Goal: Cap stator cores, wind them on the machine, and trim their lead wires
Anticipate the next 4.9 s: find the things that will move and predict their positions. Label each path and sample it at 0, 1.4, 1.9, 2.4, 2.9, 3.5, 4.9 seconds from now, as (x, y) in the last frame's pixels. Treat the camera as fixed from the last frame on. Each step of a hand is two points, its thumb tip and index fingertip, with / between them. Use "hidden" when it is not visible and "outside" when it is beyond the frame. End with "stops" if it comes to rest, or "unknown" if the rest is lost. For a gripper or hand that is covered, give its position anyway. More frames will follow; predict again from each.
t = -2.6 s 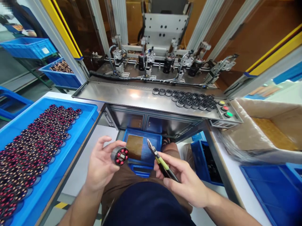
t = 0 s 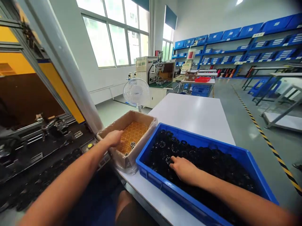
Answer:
silver stator core: hidden (136, 194) (156, 202) (148, 216) (148, 214) (144, 216) (135, 198)
black plastic end cap: hidden (164, 205) (163, 206) (156, 220) (155, 217) (153, 224) (135, 203)
left hand: (124, 139)/(123, 134) (144, 207)/(139, 180) (168, 220)/(157, 189) outside/(151, 202) outside/(151, 202) outside/(147, 204) (140, 202)/(137, 187)
right hand: (161, 163)/(160, 159) (166, 200)/(161, 195) (166, 202)/(161, 200) outside/(156, 214) (163, 224)/(155, 221) (163, 225)/(152, 219) (182, 164)/(176, 162)

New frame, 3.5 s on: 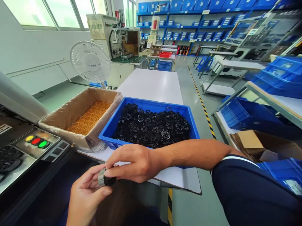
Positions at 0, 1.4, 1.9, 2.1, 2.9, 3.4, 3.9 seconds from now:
silver stator core: (102, 178) (93, 168) (103, 179) (108, 181) (103, 183) (104, 185) (104, 188)
black plastic end cap: (109, 180) (93, 172) (98, 183) (102, 184) hidden hidden hidden
black plastic end cap: hidden hidden (113, 168) (113, 179) (110, 180) (111, 182) (111, 186)
left hand: (116, 187)/(107, 167) (98, 169)/(96, 158) (115, 184)/(107, 165) (122, 189)/(112, 167) (120, 190)/(107, 167) (122, 193)/(108, 169) (121, 198)/(108, 171)
right hand: (116, 176)/(107, 176) (144, 128)/(140, 128) (115, 162)/(114, 160) (115, 174)/(112, 174) (114, 184)/(108, 175) (116, 192)/(109, 174) (116, 196)/(110, 177)

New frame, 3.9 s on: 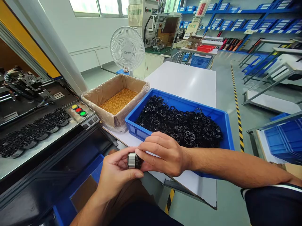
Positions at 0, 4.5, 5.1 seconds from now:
brown paper sheet: (119, 100) hidden (67, 203)

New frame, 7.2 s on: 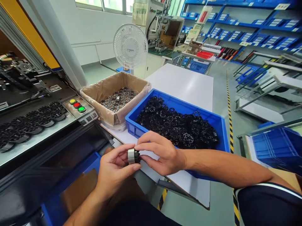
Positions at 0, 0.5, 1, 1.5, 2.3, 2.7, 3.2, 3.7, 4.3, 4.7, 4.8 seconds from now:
silver stator core: (131, 156) (128, 156) (128, 145) (122, 148) (131, 154) (132, 156) (134, 153) (11, 156) hidden hidden hidden
black plastic end cap: (137, 156) (135, 157) (129, 149) (119, 151) hidden hidden hidden hidden hidden hidden hidden
black plastic end cap: hidden hidden hidden (141, 127) (137, 154) (137, 157) (138, 156) (18, 152) hidden hidden hidden
left hand: (141, 165)/(135, 145) (138, 167)/(132, 145) (128, 149)/(126, 137) (130, 154)/(123, 136) (143, 163)/(136, 141) (144, 166)/(138, 144) (136, 160)/(137, 140) (18, 157)/(8, 149) (7, 125)/outside (120, 97)/(119, 94) unknown
right hand: (143, 157)/(135, 152) (140, 162)/(135, 154) (163, 119)/(159, 115) (147, 129)/(146, 127) (141, 156)/(137, 151) (143, 160)/(136, 156) (139, 154)/(136, 143) (141, 147)/(136, 136) (152, 127)/(151, 124) (160, 127)/(155, 129) (161, 125)/(155, 127)

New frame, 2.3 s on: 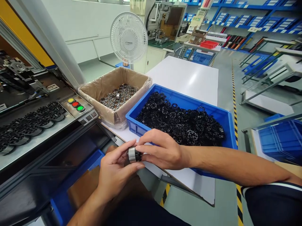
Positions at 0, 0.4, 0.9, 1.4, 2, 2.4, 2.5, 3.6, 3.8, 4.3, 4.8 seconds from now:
silver stator core: (132, 155) (133, 157) (136, 154) (9, 160) hidden hidden hidden hidden hidden hidden hidden
black plastic end cap: (138, 155) (138, 158) (139, 157) (17, 156) hidden hidden hidden hidden hidden hidden hidden
left hand: (145, 164)/(137, 141) (146, 168)/(139, 144) (138, 161)/(138, 140) (17, 161)/(6, 153) (3, 129)/outside (120, 94)/(118, 91) unknown
right hand: (143, 157)/(138, 152) (145, 162)/(137, 158) (141, 155)/(136, 143) (142, 146)/(137, 135) (154, 124)/(152, 121) (162, 124)/(157, 126) (163, 122)/(157, 124) (146, 162)/(145, 148) (146, 162)/(147, 151) (146, 162)/(144, 148) (145, 164)/(144, 149)

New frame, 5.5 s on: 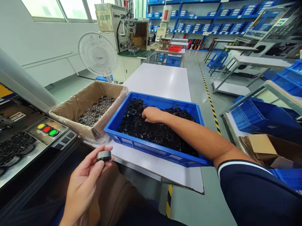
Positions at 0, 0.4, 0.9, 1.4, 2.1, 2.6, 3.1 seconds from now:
silver stator core: (104, 155) (102, 166) (95, 169) (110, 169) (107, 171) (108, 170) (109, 167)
black plastic end cap: (104, 159) (98, 169) (100, 168) hidden hidden hidden hidden
black plastic end cap: hidden hidden (127, 119) (115, 167) stops
left hand: (103, 161)/(104, 148) (112, 171)/(104, 154) (109, 173)/(98, 154) (126, 177)/(114, 155) (121, 178)/(112, 157) (122, 178)/(113, 156) (118, 174)/(114, 152)
right hand: (145, 120)/(145, 118) (144, 124)/(146, 122) (129, 122)/(127, 120) (122, 166)/(114, 163) (120, 179)/(111, 164) (120, 176)/(112, 167) (120, 176)/(109, 162)

